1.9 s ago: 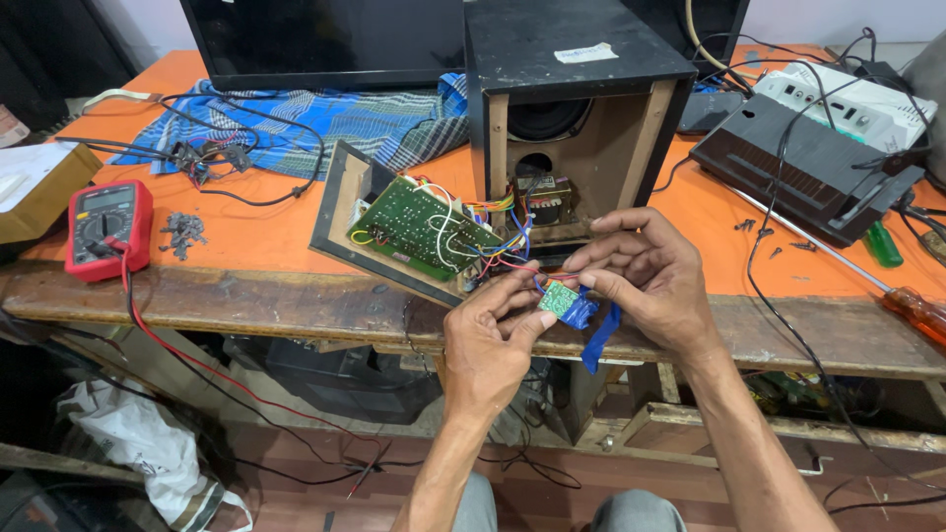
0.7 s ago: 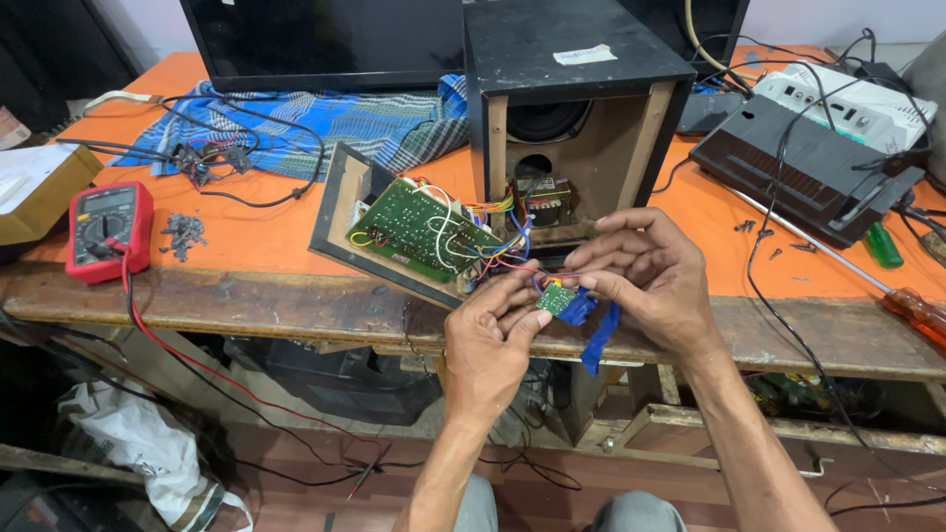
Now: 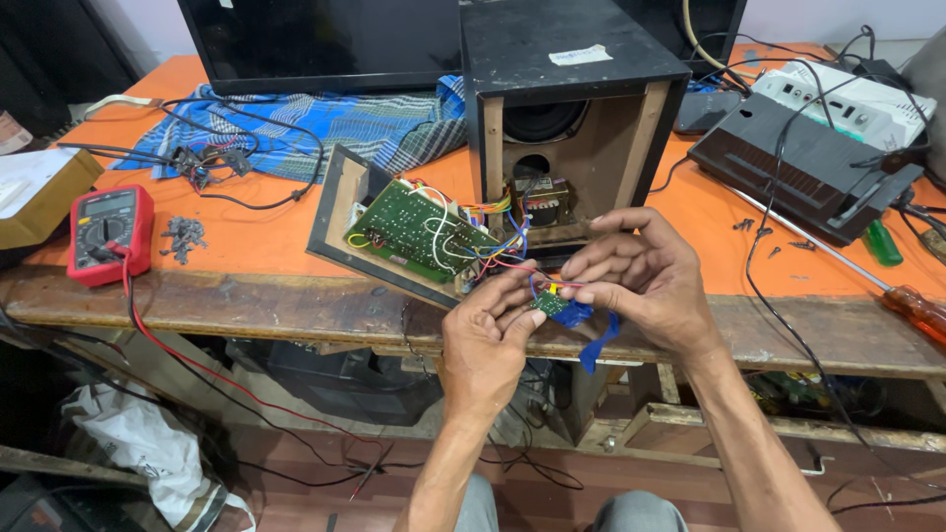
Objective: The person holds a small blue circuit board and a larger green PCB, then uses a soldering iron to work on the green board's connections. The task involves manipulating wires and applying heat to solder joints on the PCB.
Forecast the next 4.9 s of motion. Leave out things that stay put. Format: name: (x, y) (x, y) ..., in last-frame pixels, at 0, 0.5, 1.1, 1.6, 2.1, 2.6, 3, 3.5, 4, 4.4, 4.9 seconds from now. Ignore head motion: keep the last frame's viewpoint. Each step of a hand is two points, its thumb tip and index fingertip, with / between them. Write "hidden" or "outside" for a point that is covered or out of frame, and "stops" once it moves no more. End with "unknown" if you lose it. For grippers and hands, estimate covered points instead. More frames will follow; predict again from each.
left hand: (541, 318)/(531, 264) (545, 319)/(529, 267) (551, 318)/(533, 268) (539, 309)/(527, 266) (529, 294)/(532, 288) (525, 291)/(532, 289) (529, 291)/(532, 287) (530, 296)/(533, 297) (540, 320)/(534, 303) stops

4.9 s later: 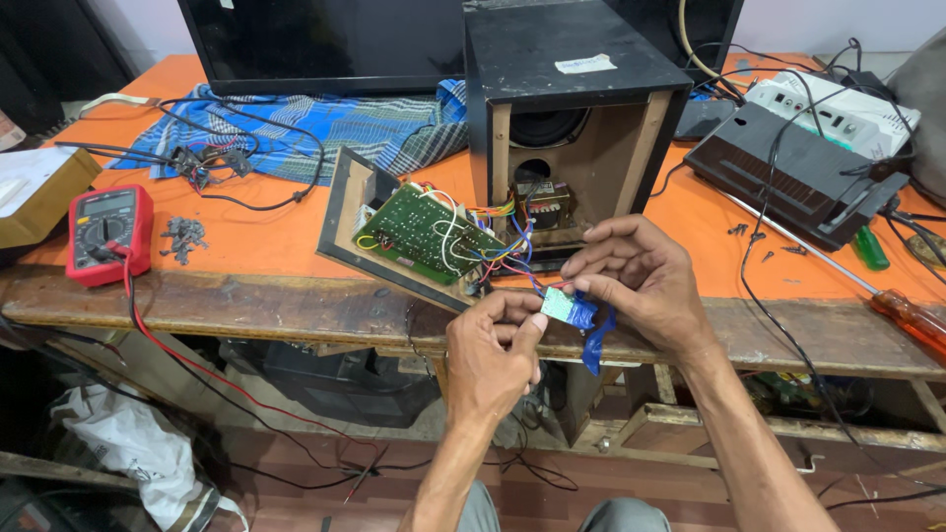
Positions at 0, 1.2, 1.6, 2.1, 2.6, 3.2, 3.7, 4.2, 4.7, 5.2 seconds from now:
left hand: (542, 316)/(542, 308) (548, 309)/(541, 302) (550, 306)/(542, 302) (548, 307)/(543, 299) (545, 310)/(542, 299) (543, 307)/(541, 296) (537, 309)/(538, 300) (529, 305)/(524, 282) (529, 296)/(535, 292) (525, 297)/(534, 295)
right hand: (582, 280)/(588, 235) (573, 289)/(567, 228) (574, 285)/(568, 228) (573, 285)/(570, 229) (575, 283)/(573, 228) (576, 284)/(573, 228) (575, 282)/(576, 225) (571, 308)/(577, 219) (568, 310)/(569, 224) (563, 315)/(556, 233)

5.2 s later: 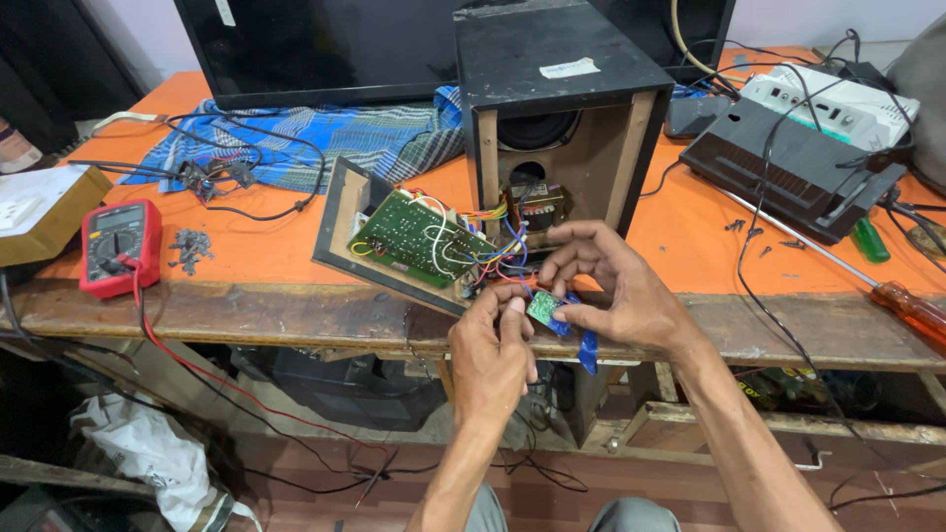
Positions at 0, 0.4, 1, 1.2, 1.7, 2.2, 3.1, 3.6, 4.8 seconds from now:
left hand: (521, 301)/(531, 298) (530, 303)/(537, 299) (521, 294)/(528, 303) (518, 298)/(528, 303) (534, 310)/(530, 298) (536, 311)/(529, 298) (535, 314)/(531, 302) (535, 313)/(530, 295) (543, 315)/(528, 294)
right hand: (559, 318)/(550, 237) (560, 315)/(555, 234) (562, 314)/(556, 231) (562, 314)/(556, 231) (562, 311)/(561, 228) (570, 307)/(562, 227) (571, 296)/(568, 223) stops

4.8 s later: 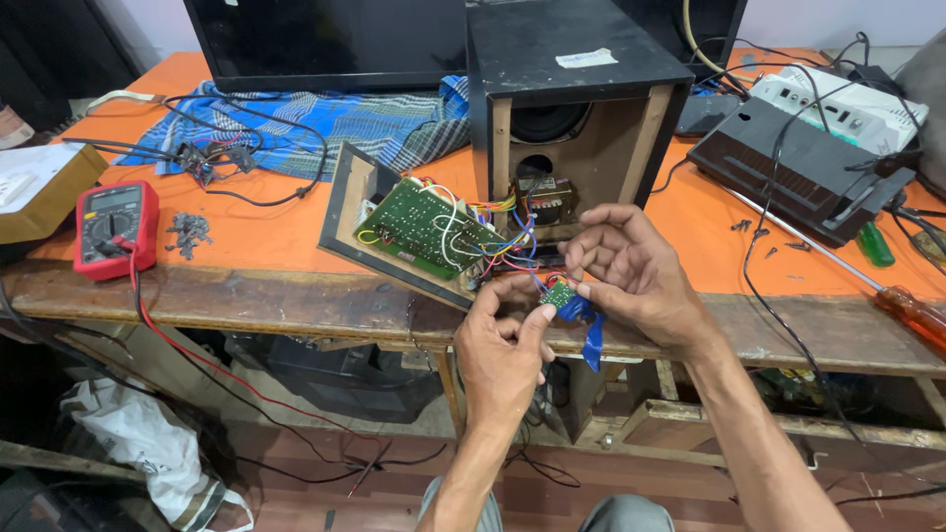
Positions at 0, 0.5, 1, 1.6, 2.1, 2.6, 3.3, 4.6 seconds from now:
left hand: (550, 309)/(535, 287) (553, 309)/(532, 281) (548, 310)/(532, 283) (545, 306)/(529, 284) (543, 304)/(529, 282) (540, 302)/(537, 283) (534, 297)/(538, 282) (541, 305)/(532, 279)
right hand: (580, 288)/(584, 219) (577, 290)/(577, 224) (577, 290)/(576, 225) (578, 287)/(576, 235) (578, 287)/(573, 249) (582, 289)/(566, 265) (581, 287)/(564, 263) (575, 289)/(560, 260)

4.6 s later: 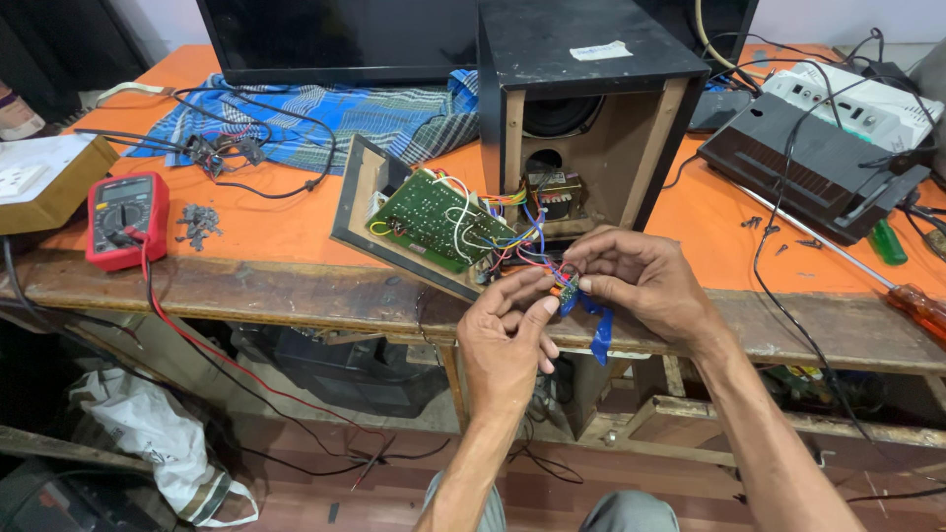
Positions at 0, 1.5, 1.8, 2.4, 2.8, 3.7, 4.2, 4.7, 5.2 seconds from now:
small circuit board with blue tape: (569, 291) (573, 291) (573, 291) (575, 291) (576, 290) (576, 290) (573, 295) (581, 304) (595, 300)
left hand: (551, 301)/(542, 275) (553, 298)/(545, 279) (553, 296)/(542, 274) (544, 287)/(541, 272) (540, 270)/(546, 272) (540, 274)/(554, 280) (538, 274)/(554, 280) (556, 274)/(564, 278) (562, 283)/(570, 265)
right hand: (585, 285)/(570, 256) (593, 281)/(584, 254) (591, 280)/(580, 259) (593, 280)/(580, 256) (591, 281)/(580, 257) (591, 280)/(574, 260) (583, 281)/(574, 266) (586, 295)/(584, 280) (593, 280)/(595, 271)

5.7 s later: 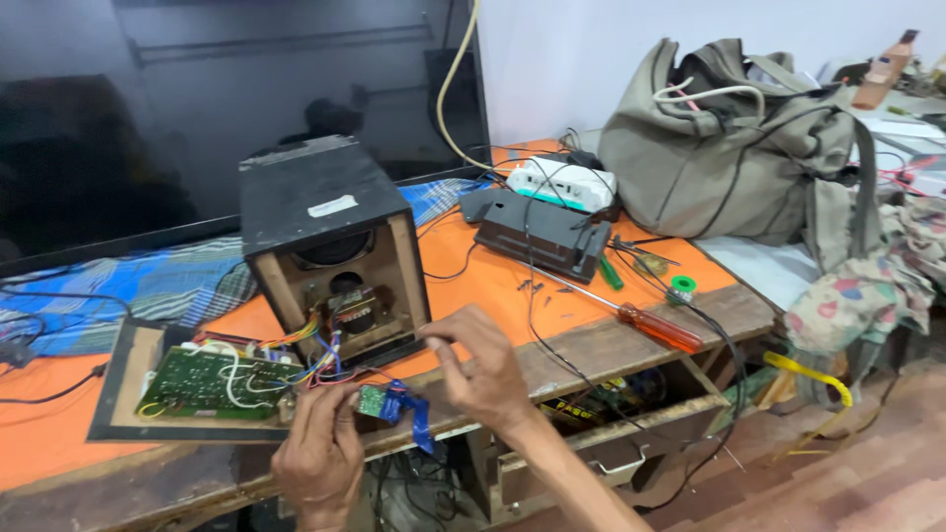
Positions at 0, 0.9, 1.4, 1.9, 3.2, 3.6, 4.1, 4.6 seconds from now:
small circuit board with blue tape: (380, 402) (372, 404) (365, 408) (362, 411) stops
thin dark metal hand tool: (645, 241) (633, 242) hidden hidden (373, 376) (371, 380) (366, 395) (363, 387)
left hand: (353, 392)/(348, 383) (347, 397)/(339, 390) (343, 400)/(337, 394) (339, 403)/(334, 396) stops
right hand: (433, 340)/(429, 333) (641, 246)/(640, 236) (657, 230)/(667, 228) unknown

